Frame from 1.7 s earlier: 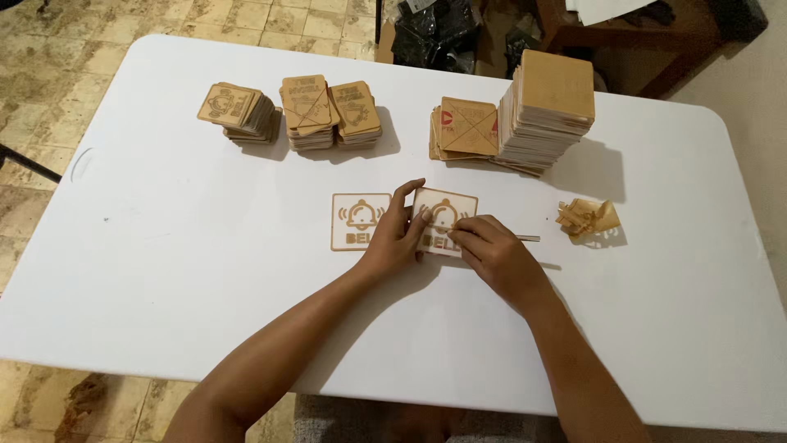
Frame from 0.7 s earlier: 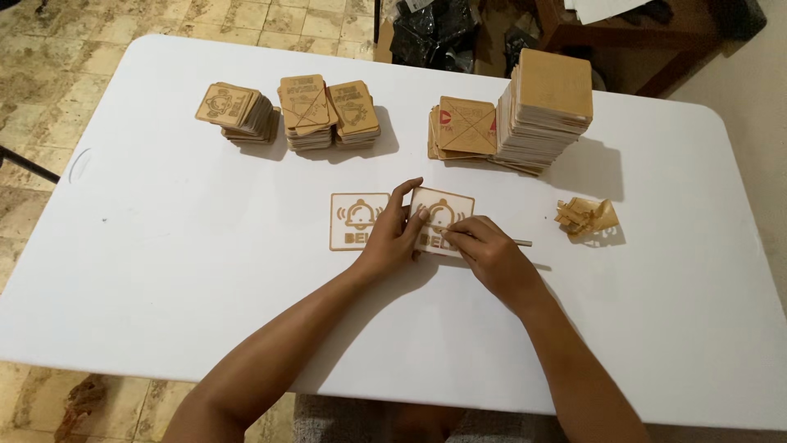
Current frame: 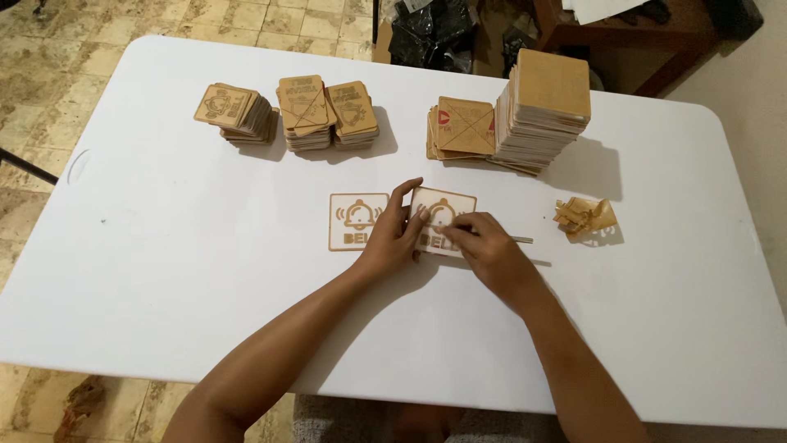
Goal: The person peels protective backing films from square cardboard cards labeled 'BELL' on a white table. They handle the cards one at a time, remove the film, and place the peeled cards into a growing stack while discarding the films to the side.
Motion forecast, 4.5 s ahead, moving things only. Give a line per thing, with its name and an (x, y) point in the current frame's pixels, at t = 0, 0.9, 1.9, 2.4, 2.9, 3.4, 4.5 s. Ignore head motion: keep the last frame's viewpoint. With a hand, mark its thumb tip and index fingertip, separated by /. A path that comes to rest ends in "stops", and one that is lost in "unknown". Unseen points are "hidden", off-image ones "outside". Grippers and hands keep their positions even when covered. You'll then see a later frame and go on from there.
square BELL card: (443, 220) (428, 207) (434, 214) (443, 216) stops
thin metal craft knife: (502, 237) (638, 240) (599, 222) (498, 239) (494, 240) (493, 243) (488, 245)
left hand: (423, 213)/(421, 182) (407, 198)/(403, 177) (412, 202)/(411, 181) (430, 223)/(423, 187) (422, 217)/(418, 186) stops
right hand: (457, 240)/(443, 234) (598, 219)/(582, 210) (570, 202)/(560, 182) (459, 240)/(451, 235) (455, 244)/(445, 242) (450, 248)/(440, 246) (447, 253)/(432, 247)

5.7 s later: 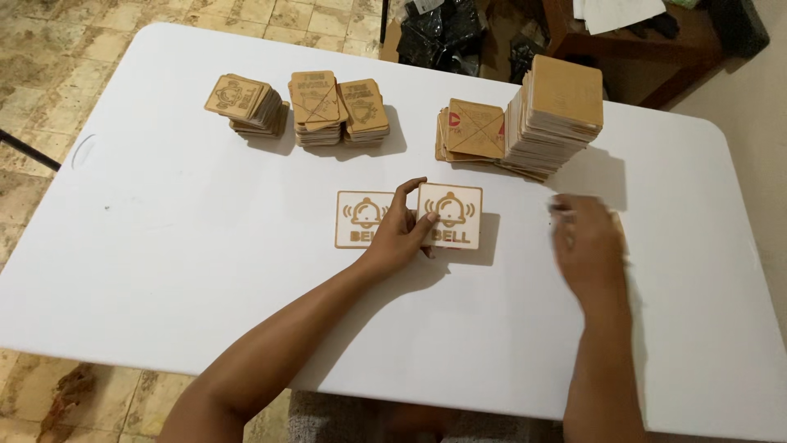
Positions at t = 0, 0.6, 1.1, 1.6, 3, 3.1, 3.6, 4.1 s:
square BELL card: (449, 215) (449, 214) (449, 215) (448, 217) (449, 219) (445, 211) (386, 207) (361, 224)
thin metal craft knife: (588, 225) (494, 246) (498, 248) (492, 250) (594, 233) (594, 230) (607, 232) (606, 232)
left hand: (428, 217)/(424, 184) (430, 216)/(426, 184) (431, 217)/(427, 185) (433, 216)/(430, 185) (426, 212)/(422, 180) (424, 207)/(415, 172) (379, 183)/(373, 168) (350, 199)/(341, 191)
right hand: (559, 220)/(557, 202) (451, 248)/(440, 242) (455, 248)/(445, 242) (452, 251)/(440, 244) (557, 222)/(570, 185) (556, 220)/(551, 188) (562, 215)/(573, 193) (554, 208)/(572, 185)

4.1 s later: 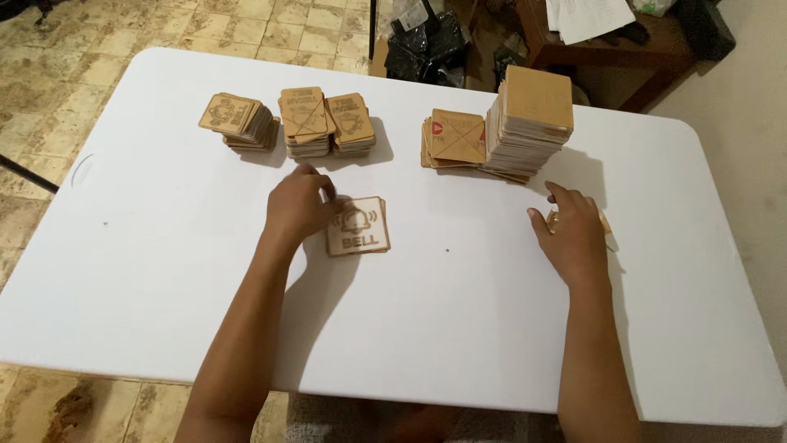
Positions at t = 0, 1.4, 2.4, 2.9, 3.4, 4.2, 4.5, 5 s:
square BELL card: (457, 135) (451, 138) (430, 212) (429, 214) (423, 210) (420, 210) stops
thin metal craft knife: (582, 228) (473, 188) (477, 256) (500, 232) (482, 238) (476, 239) stops
left hand: (338, 207)/(330, 199) (393, 230)/(386, 225) (415, 221)/(410, 190) (407, 221)/(403, 201) (401, 215)/(402, 202) (410, 225)/(407, 193) (410, 224)/(405, 192) (405, 219)/(401, 189)
right hand: (532, 207)/(548, 185) (456, 172)/(448, 159) (435, 247)/(432, 242) (488, 227)/(473, 201) (464, 236)/(453, 214) (459, 236)/(450, 227) (461, 237)/(451, 231) (466, 244)/(457, 242)

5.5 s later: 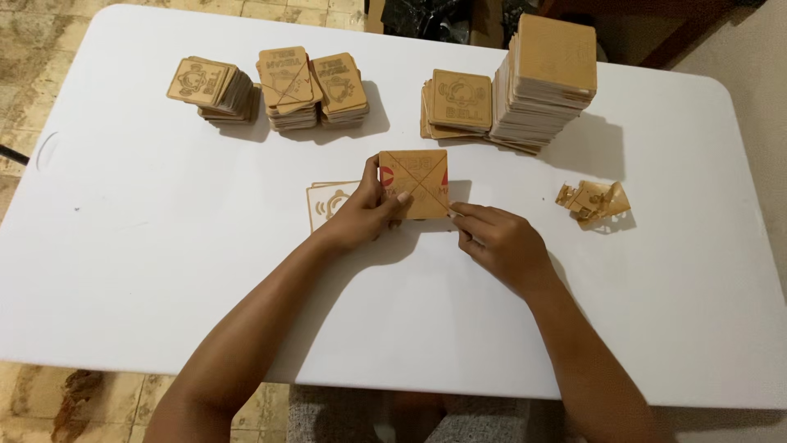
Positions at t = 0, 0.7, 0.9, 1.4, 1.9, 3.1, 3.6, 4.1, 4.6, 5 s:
square BELL card: (413, 185) (414, 184) (415, 187) (416, 188) (420, 192) (425, 196) (426, 201) (427, 203) (422, 193) (423, 196)
thin metal craft knife: (477, 225) hidden hidden hidden hidden (463, 224) (471, 216) (476, 208) stops
brown backing film: (413, 185) (414, 184) (415, 187) (416, 188) (420, 192) (426, 191) (428, 190) (428, 191) (425, 183) (426, 185)
left hand: (404, 196)/(402, 162) (401, 196)/(396, 163) (405, 197)/(400, 161) (404, 198)/(402, 165) (409, 204)/(407, 165) (413, 236)/(410, 179) (427, 232)/(427, 176) (418, 228)/(425, 177) (406, 203)/(416, 164) (409, 211)/(417, 164)
right hand: (466, 225)/(455, 224) (466, 229)/(448, 219) (462, 227)/(447, 219) (457, 222)/(443, 216) (452, 219)/(438, 210) (440, 220)/(444, 219) (451, 208)/(455, 207) (457, 198)/(461, 199) (447, 211)/(456, 201) (456, 200)/(455, 200)

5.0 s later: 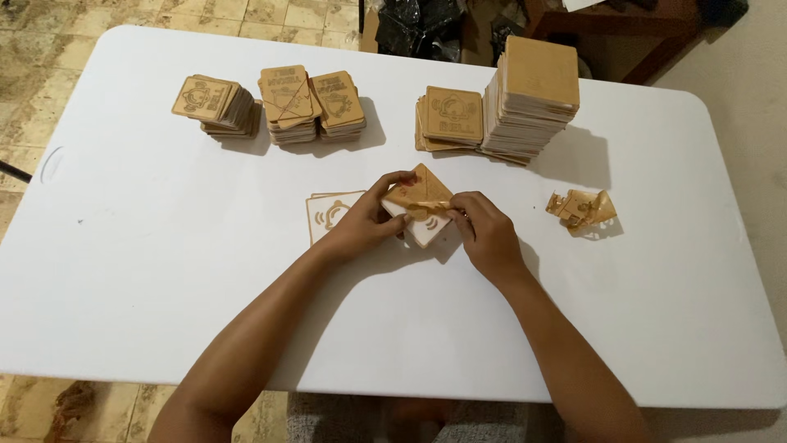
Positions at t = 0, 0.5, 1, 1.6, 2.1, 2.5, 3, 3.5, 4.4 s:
square BELL card: (419, 206) (421, 213) (424, 207) (419, 207) (422, 214) (424, 217) (418, 209) (422, 217) (424, 221)
brown backing film: (422, 194) (423, 199) (429, 199) (425, 197) (428, 200) (430, 203) (426, 198) (431, 202) (439, 205)
left hand: (406, 219)/(413, 175) (401, 224)/(410, 182) (396, 206)/(400, 175) (406, 212)/(399, 165) (409, 223)/(401, 167) (411, 228)/(406, 169) (398, 215)/(392, 164) (410, 224)/(408, 174) (406, 225)/(415, 175)
right hand: (451, 209)/(450, 209) (459, 210)/(456, 208) (455, 210)/(457, 208) (445, 218)/(449, 216) (453, 214)/(454, 214) (459, 211)/(458, 211) (442, 230)/(451, 204) (460, 217)/(455, 211) (467, 206)/(465, 204)

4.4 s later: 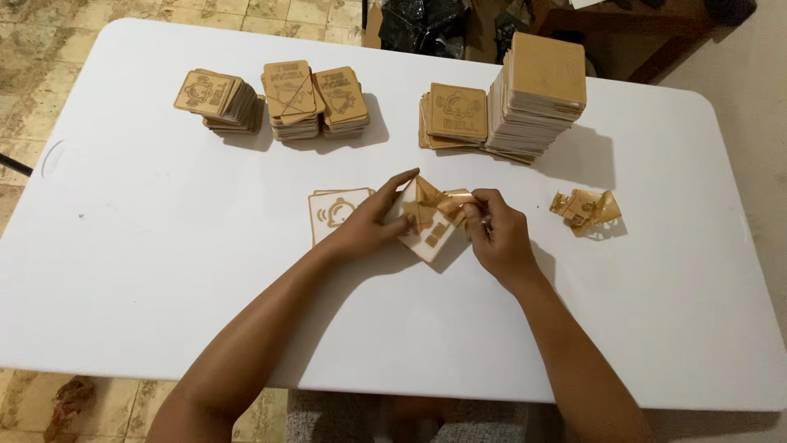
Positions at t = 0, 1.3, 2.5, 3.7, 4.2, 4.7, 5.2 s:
thin metal craft knife: (486, 225) (483, 225) (482, 234) (490, 219) (503, 215) (513, 211) (561, 205)
brown backing film: (443, 203) (446, 209) (437, 220) (445, 210) (461, 191) (473, 180) (540, 162)
left hand: (409, 223)/(418, 173) (407, 232)/(418, 182) (407, 221)/(421, 189) (409, 218)/(410, 190) (410, 222)/(413, 196) stops
right hand: (471, 205)/(469, 203) (473, 211)/(467, 210) (453, 229)/(448, 228) (475, 203)/(472, 208) (488, 193)/(485, 199) (504, 188)/(498, 194) (555, 180)/(556, 183)

